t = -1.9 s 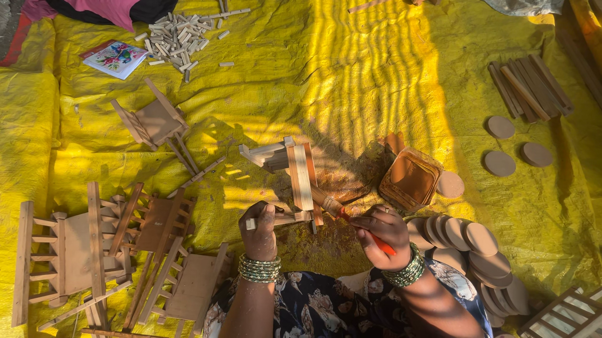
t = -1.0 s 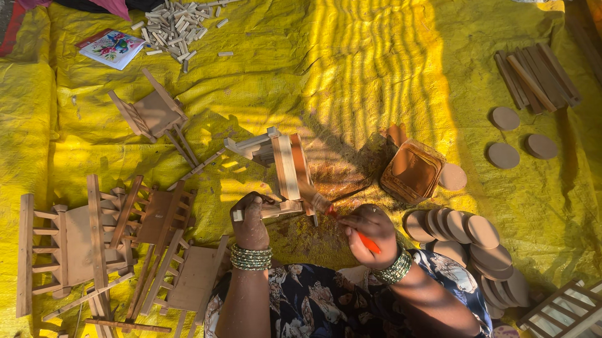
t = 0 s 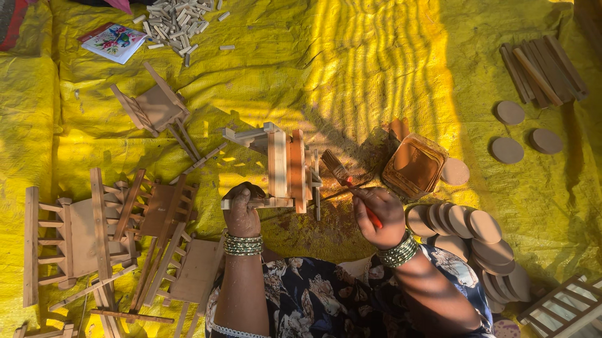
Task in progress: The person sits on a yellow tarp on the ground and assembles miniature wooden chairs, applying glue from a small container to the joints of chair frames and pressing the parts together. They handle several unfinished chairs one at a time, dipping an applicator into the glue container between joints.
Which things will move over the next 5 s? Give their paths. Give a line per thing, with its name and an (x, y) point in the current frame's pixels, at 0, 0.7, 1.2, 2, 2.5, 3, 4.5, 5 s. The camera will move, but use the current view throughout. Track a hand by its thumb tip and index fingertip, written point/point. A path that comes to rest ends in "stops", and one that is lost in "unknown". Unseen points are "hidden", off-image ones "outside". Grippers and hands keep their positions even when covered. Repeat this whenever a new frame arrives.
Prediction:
miniature wooden cart frame: (285, 172) (284, 168) (286, 164) (305, 165) (302, 165) (322, 155) (326, 163) (331, 169)
paintbrush with orange handle: (351, 186) (320, 211) (323, 222) (353, 201) (359, 215) (383, 216) (389, 181) (404, 177)
left hand: (244, 192)/(244, 189) (241, 189)/(241, 187) (246, 183)/(247, 181) (263, 182)/(266, 178) (272, 185)/(272, 193) (305, 168)/(299, 178) (305, 171)/(299, 180) (305, 177)/(295, 185)
right hand: (359, 202)/(354, 194) (324, 230)/(323, 212) (334, 230)/(328, 219) (383, 202)/(368, 204) (370, 236)/(369, 222) (389, 223)/(385, 214) (391, 194)/(388, 184) (410, 190)/(407, 183)

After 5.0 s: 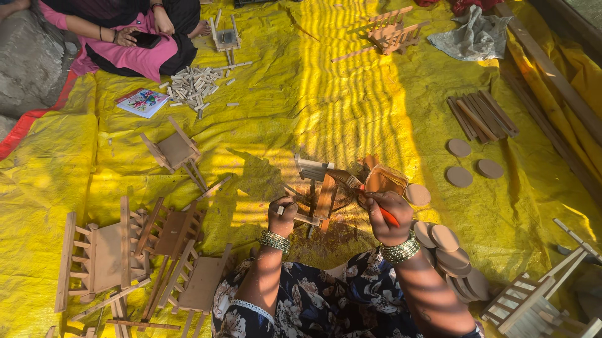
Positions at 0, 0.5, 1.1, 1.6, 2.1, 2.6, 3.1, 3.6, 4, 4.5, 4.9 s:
paintbrush with orange handle: (365, 192) (375, 195) (373, 195) (373, 197) (359, 194) (360, 179) (357, 186) (359, 190) (367, 179) (363, 191) (366, 192)
left hand: (296, 204)/(287, 212) (299, 208)/(293, 214) (300, 207)/(294, 214) (294, 210)/(290, 216) (281, 211)/(280, 214) (279, 210)/(279, 209) (277, 210)/(275, 214) (278, 212)/(276, 216) (283, 209)/(283, 212) (291, 210)/(288, 215) (295, 208)/(290, 214)
right hand: (370, 201)/(367, 196) (384, 199)/(380, 197) (383, 204)/(379, 200) (381, 200)/(377, 201) (370, 195)/(364, 194) (377, 182)/(371, 183) (370, 186)/(364, 185) (375, 188)/(369, 186) (370, 186)/(366, 181) (368, 196)/(367, 192) (368, 200)/(366, 193)

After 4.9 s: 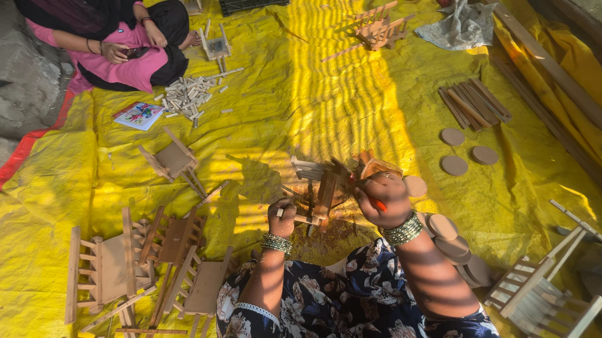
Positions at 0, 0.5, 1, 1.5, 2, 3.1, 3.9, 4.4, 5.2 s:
miniature wooden cart frame: (317, 193) (314, 191) (311, 191) (310, 190) (311, 190) (292, 188) (291, 199) stops
paintbrush with orange handle: (358, 185) (369, 178) (346, 193) (351, 190) (361, 200) (326, 216) (305, 236) (306, 182) (292, 236)
left hand: (293, 208)/(289, 214) (294, 203)/(291, 210) (293, 201)/(292, 207) (296, 196)/(296, 200) (295, 197)/(295, 202) (265, 206)/(267, 205) (259, 216)/(259, 217) (264, 217)/(266, 218) (259, 219)/(259, 218)
right hand: (361, 192)/(359, 186) (372, 186)/(369, 182) (352, 203)/(348, 198) (356, 197)/(353, 192) (366, 205)/(363, 202) (329, 223)/(327, 215) (315, 247)/(308, 235) (304, 192)/(309, 190) (302, 249)/(294, 238)

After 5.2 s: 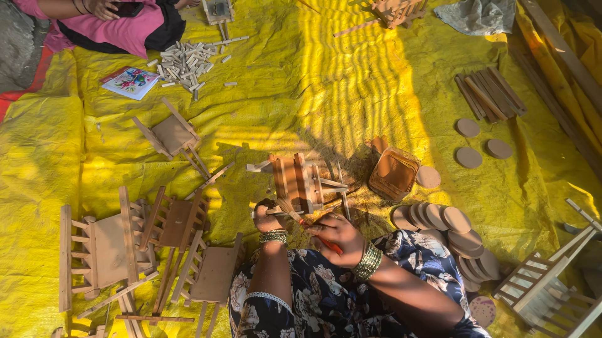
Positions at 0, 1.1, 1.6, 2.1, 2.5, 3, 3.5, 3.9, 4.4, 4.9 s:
miniature wooden cart frame: (297, 184) (295, 183) (297, 184) (285, 184) (289, 189) stops
paintbrush with orange handle: (308, 225) (321, 184) (344, 216) (329, 168) (342, 218) (412, 183) (415, 183) (415, 182) (419, 172) (338, 187)
left hand: (265, 202)/(265, 201) (265, 206)/(264, 206) (261, 201)/(262, 208) (247, 201)/(252, 203) (251, 204)/(254, 203) (250, 206)/(250, 210) (253, 208)/(255, 206) (257, 205)/(257, 204) stops
right hand: (317, 239)/(309, 228) (319, 191)/(319, 188) (357, 219)/(349, 215) (330, 179)/(328, 171) (353, 230)/(345, 221) (403, 179)/(405, 179) (412, 186)/(410, 186) (413, 184)/(408, 181) (435, 172)/(428, 168) (349, 183)/(342, 182)

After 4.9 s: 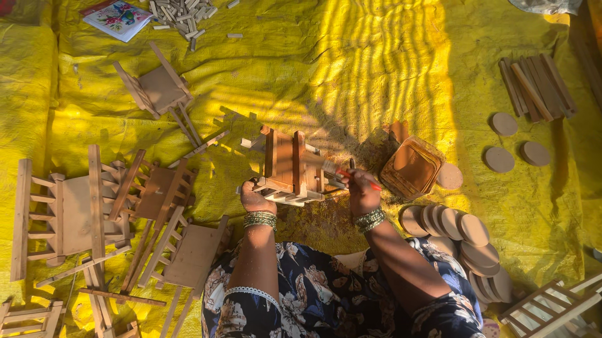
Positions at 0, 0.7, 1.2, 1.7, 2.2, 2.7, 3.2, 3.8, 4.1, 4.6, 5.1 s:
paintbrush with orange handle: (344, 174) (341, 170) (343, 166) (342, 166) (329, 171) (328, 166) (333, 219) (330, 214) (344, 193) (359, 188) (335, 190)
left hand: (247, 178)/(252, 177) (246, 176)/(247, 179) (247, 175)/(250, 177) (247, 177)/(249, 180) (248, 176)/(249, 181) (251, 175)/(252, 176) (253, 169)/(261, 166) (257, 167)/(267, 162) (261, 168)/(272, 166) (260, 168)/(268, 165) (247, 173)/(251, 173)
right hand: (358, 171)/(350, 169) (352, 163)/(344, 162) (355, 159)/(349, 156) (353, 159)/(348, 157) (334, 183)/(328, 164) (337, 184)/(329, 166) (338, 230)/(331, 216) (332, 231)/(330, 218) (349, 209)/(347, 197) (367, 197)/(360, 187) (346, 193)/(337, 189)

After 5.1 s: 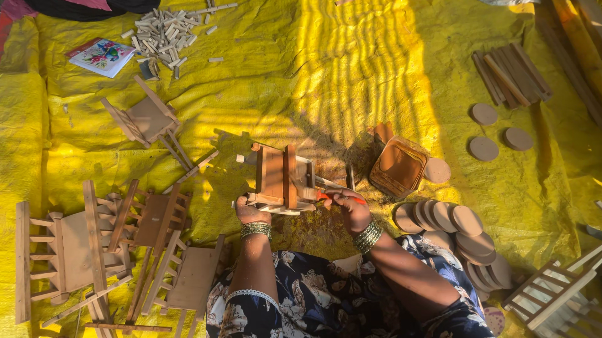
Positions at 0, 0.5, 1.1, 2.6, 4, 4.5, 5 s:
miniature wooden cart frame: (283, 178) (277, 191) (256, 194) (270, 194) (270, 192) (271, 193) (280, 197)
paintbrush with orange handle: (327, 196) (324, 178) (289, 215) (321, 202) (285, 209) (284, 213) (331, 188)
left hand: (241, 189)/(245, 189) (229, 192)/(235, 198) (210, 201)/(219, 195) (220, 197)/(232, 196) (219, 201)/(229, 197) (223, 198)/(234, 196) (232, 207)/(228, 202)
right hand: (338, 199)/(329, 195) (336, 179)/(325, 177) (297, 219)/(290, 218) (330, 207)/(329, 200) (297, 207)/(288, 208) (290, 215)/(285, 213) (334, 192)/(330, 188)

